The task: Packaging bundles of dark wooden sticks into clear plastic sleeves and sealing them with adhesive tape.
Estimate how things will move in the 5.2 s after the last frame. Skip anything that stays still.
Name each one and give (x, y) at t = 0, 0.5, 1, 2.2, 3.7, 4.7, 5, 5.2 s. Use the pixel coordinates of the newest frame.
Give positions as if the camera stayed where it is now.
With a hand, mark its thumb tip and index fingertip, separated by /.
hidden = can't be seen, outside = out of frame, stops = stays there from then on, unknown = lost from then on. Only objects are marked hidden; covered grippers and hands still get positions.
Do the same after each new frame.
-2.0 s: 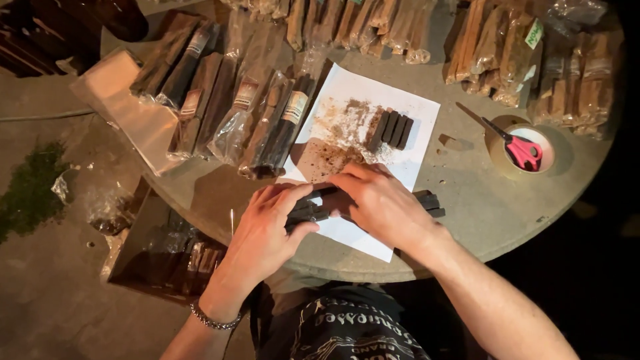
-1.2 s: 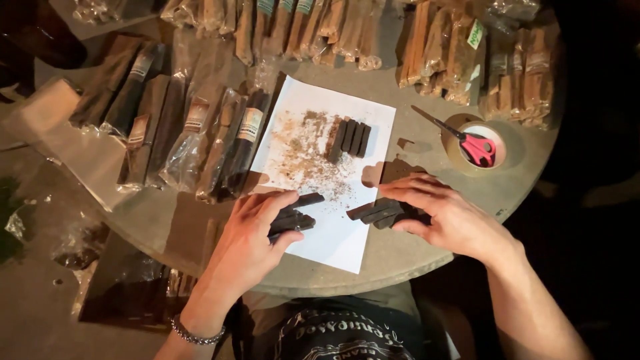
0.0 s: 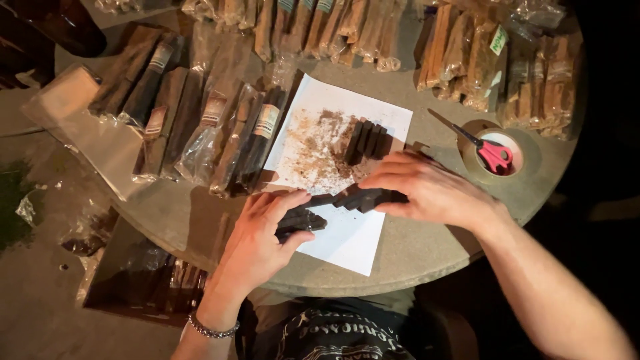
clear plastic sleeve of dark sticks: (292, 219) (283, 227) (285, 227) (283, 221) (275, 220) stops
bunch of short dark sticks: (365, 197) (347, 188) (351, 181) (351, 181) (343, 199) (322, 207) (315, 207) (312, 206)
left hand: (312, 235)/(307, 196) (303, 243)/(293, 203) (304, 242)/(295, 201) (299, 241)/(289, 193) (290, 236)/(281, 195) stops
right hand: (377, 214)/(366, 195) (371, 193)/(336, 190) (414, 177)/(407, 136) (363, 257)/(342, 218) (361, 221)/(339, 172) (342, 225)/(321, 186) (334, 227)/(312, 184) (333, 224)/(309, 179)

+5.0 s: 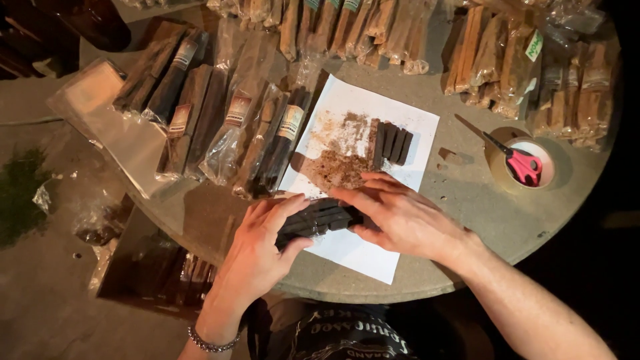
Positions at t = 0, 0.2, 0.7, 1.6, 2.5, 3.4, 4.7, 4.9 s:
clear plastic sleeve of dark sticks: (295, 225) (295, 224) (302, 221) (287, 223) (280, 224) (309, 221) (324, 216) (324, 220)
bunch of short dark sticks: (337, 214) (334, 212) (329, 214) (316, 218) (321, 216) hidden hidden hidden
left hand: (309, 241)/(306, 199) (310, 241)/(306, 198) (317, 237)/(319, 195) (299, 254)/(294, 235) (318, 230)/(320, 230) (372, 241)/(374, 231) (271, 221)/(272, 197) (258, 222)/(263, 181)
right hand: (354, 233)/(334, 189) (354, 230)/(332, 184) (341, 233)/(320, 188) (335, 241)/(320, 183) (338, 228)/(327, 178) (390, 238)/(377, 185) (385, 211)/(386, 177) (384, 211)/(386, 179)

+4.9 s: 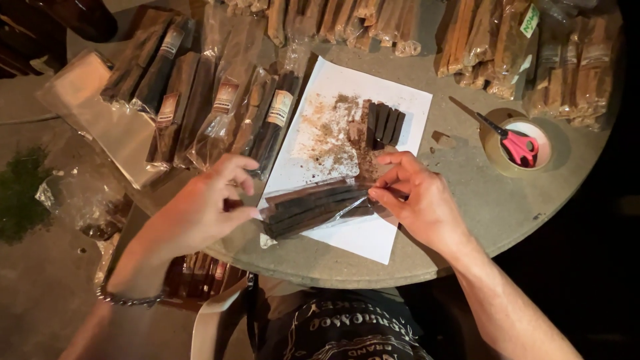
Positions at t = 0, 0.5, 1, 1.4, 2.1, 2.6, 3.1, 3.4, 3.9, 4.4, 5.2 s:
single short dark stick: (372, 122) (372, 122) (370, 133) (361, 113) (397, 185) (388, 178) (367, 182) (376, 180) (353, 185) (336, 187) hidden
left hand: (249, 209)/(254, 168) (280, 217)/(270, 204) (307, 243)/(304, 241) (303, 246)/(299, 245) (304, 247)/(300, 244) (305, 246)/(301, 244) (327, 247)/(322, 244) (398, 278)/(384, 242) (400, 287)/(384, 237) stops
right hand: (376, 196)/(378, 163) (385, 188)/(386, 159) (413, 116)/(359, 122) (401, 105)/(363, 110) (419, 186)/(406, 165) (411, 183)/(406, 157) (387, 188)/(385, 155) (403, 184)/(406, 154) (393, 189)/(386, 162) (369, 193)/(359, 163) (392, 182)/(372, 158)

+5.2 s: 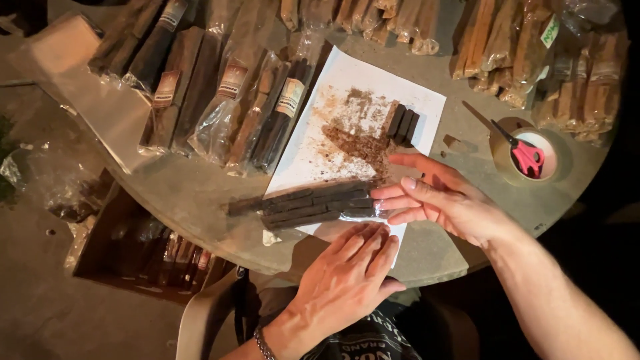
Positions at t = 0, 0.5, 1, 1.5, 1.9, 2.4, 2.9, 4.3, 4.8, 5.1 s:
clear plastic sleeve of dark sticks: (312, 204) (305, 207) (293, 211) (339, 184) (349, 181) stops
bunch of three short dark sticks: (403, 124) (403, 124) (403, 124) (403, 124) (403, 124) (417, 121) (445, 153) (421, 168) (418, 175) (411, 174)
left hand: (403, 290)/(395, 236) (405, 289)/(394, 237) (406, 291)/(395, 239) (397, 301)/(384, 265) (392, 293)/(380, 268) (394, 287)/(379, 264) stops
right hand: (406, 186)/(383, 159) (398, 179)/(369, 166) (372, 198)/(356, 186) (408, 156)/(395, 154) (446, 122)/(393, 98) (430, 143)/(397, 90) (457, 175)/(433, 115) (433, 187)/(411, 127) (425, 194)/(409, 135) (418, 190)/(406, 134)

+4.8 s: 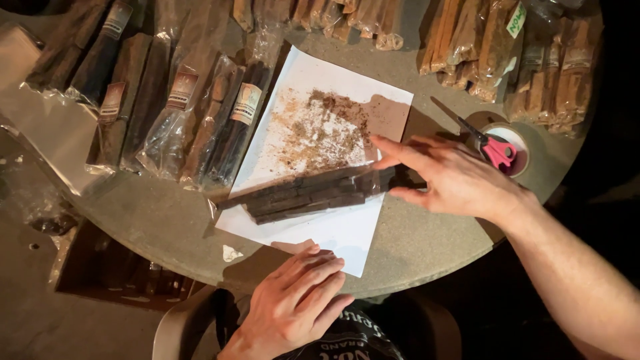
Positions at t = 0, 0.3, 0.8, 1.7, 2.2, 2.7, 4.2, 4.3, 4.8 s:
clear plastic sleeve of dark sticks: (303, 195) (303, 195) (303, 195) (295, 199) (293, 199) (285, 200) (266, 207) (267, 206) (274, 205)
bunch of three short dark sticks: (383, 180) (377, 179) (371, 183) (365, 183) (361, 179) hidden hidden hidden hidden
left hand: (356, 297)/(342, 277) (355, 298)/(343, 278) (352, 294)/(340, 276) (349, 217)/(368, 196) (349, 206)/(368, 182) (345, 199)/(365, 192) (232, 238)/(192, 211) (233, 238)/(192, 211) (254, 240)/(211, 200)
right hand: (391, 199)/(371, 139) (385, 195)/(369, 137) (395, 196)/(381, 139) (386, 199)/(392, 157) (377, 203)/(381, 170) (377, 202)/(378, 161) (354, 194)/(365, 150) (350, 196)/(364, 146) (362, 195)/(372, 147)

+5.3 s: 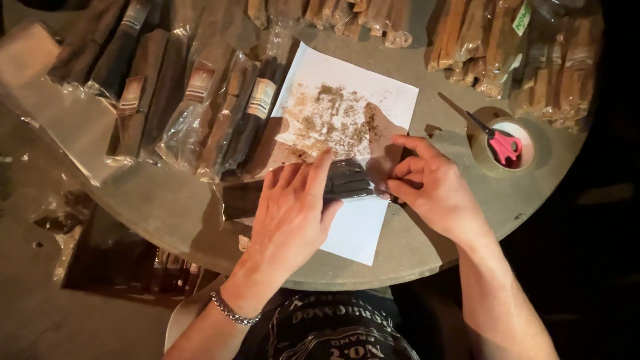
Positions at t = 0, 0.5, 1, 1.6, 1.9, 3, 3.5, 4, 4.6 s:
clear plastic sleeve of dark sticks: (300, 190) (332, 185) (327, 186) (324, 188) (322, 189) (322, 188) stops
left hand: (342, 204)/(329, 150) (300, 219)/(286, 174) (268, 238)/(262, 229) (238, 248)/(229, 242) (233, 248)/(224, 247) (264, 238)/(264, 233) (250, 232)/(265, 220) (250, 215)/(260, 218) (247, 212)/(248, 220)
right hand: (389, 185)/(388, 144) (418, 170)/(431, 132) (404, 218)/(400, 182) (406, 223)/(396, 174) (406, 224)/(394, 178) (404, 208)/(390, 197) (387, 210)/(377, 198) (391, 193)/(390, 189) (397, 184)/(398, 186)

